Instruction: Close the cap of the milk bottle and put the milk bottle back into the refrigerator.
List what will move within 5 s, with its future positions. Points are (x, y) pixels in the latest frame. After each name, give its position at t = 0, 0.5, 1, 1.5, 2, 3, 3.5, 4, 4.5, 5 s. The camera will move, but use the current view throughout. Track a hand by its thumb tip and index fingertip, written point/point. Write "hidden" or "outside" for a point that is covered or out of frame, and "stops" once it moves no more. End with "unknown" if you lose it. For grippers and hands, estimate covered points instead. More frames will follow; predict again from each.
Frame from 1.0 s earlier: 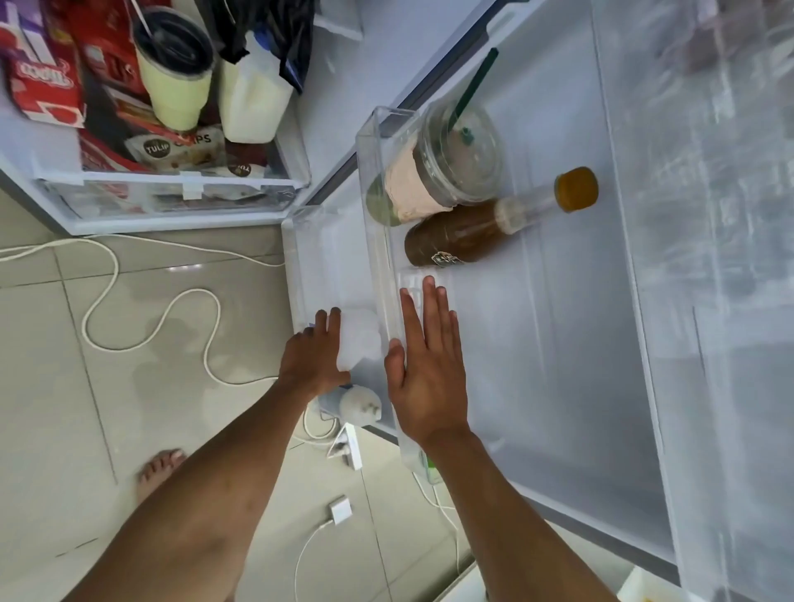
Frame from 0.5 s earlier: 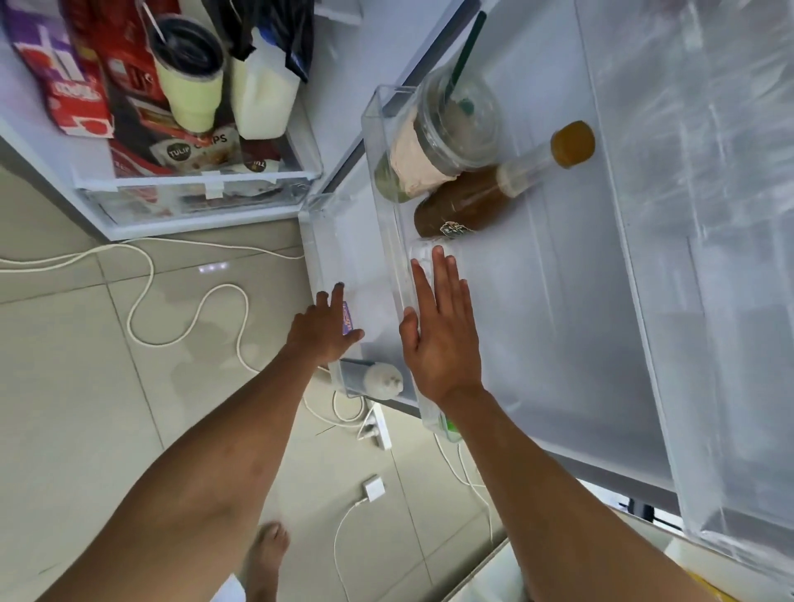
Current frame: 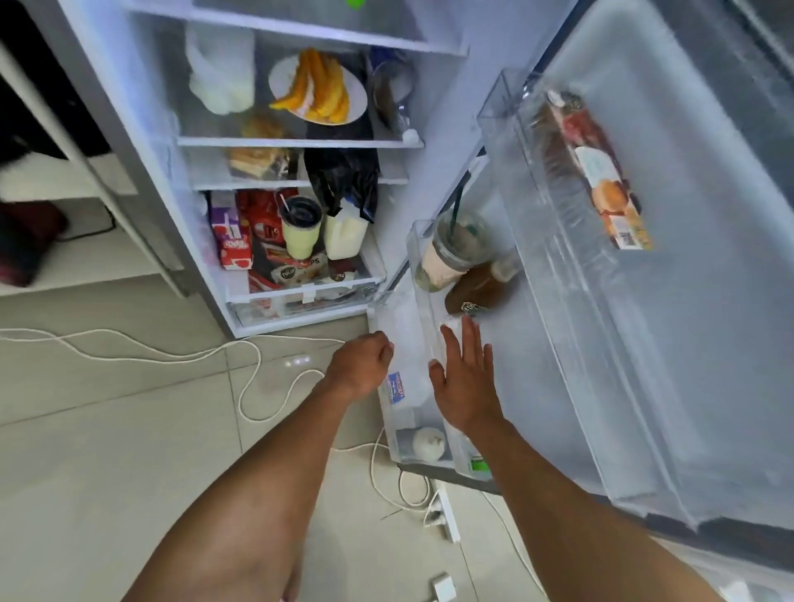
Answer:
lower refrigerator door: (571, 323) (571, 323) (599, 386) (603, 413) (520, 394) (373, 258) (361, 196) (358, 168) (368, 163) (367, 164)
left hand: (387, 344)/(384, 353) (383, 304)/(367, 293) (665, 418)/(575, 323) (624, 467)/(602, 367) (422, 373)/(419, 276) unknown
right hand: (436, 359)/(444, 329) (462, 317)/(455, 325) outside outside outside (129, 150)/(292, 117) outside outside outside outside

